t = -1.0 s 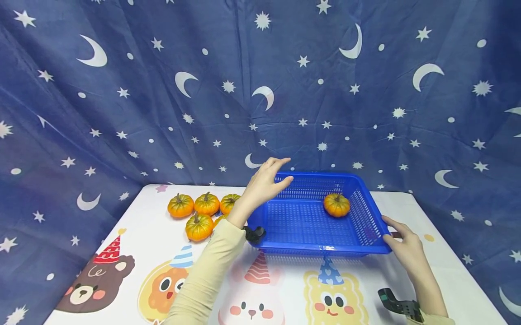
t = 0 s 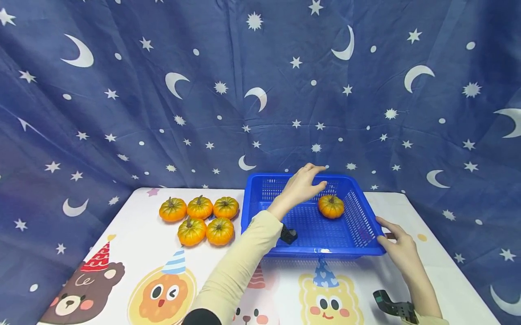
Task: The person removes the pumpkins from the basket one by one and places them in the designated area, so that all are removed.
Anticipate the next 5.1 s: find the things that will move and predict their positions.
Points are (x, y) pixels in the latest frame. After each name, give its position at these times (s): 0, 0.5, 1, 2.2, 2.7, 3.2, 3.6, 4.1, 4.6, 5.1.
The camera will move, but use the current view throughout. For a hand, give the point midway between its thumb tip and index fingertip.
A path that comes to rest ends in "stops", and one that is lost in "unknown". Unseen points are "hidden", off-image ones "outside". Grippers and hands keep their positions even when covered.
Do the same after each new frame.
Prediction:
small orange pumpkin: (331, 207) (331, 207) (331, 207) (334, 206) (334, 205) (337, 199) (341, 191) (339, 185) (333, 186) (318, 197)
left hand: (326, 176) (334, 182) (337, 188) (333, 204) (333, 203) (336, 198) (340, 191) (338, 183) (333, 184) (318, 197)

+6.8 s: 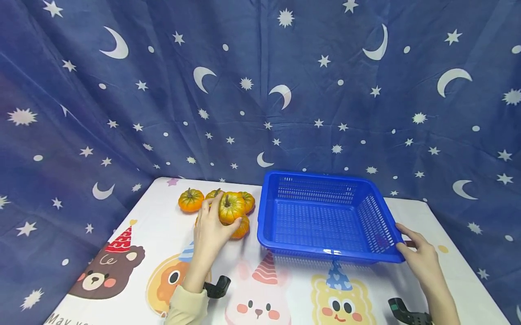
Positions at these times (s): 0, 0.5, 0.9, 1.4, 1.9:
small orange pumpkin: (231, 208) (206, 205) (188, 208) (184, 216) (183, 220)
left hand: (230, 206) (204, 204) (186, 207) (181, 214) (180, 219)

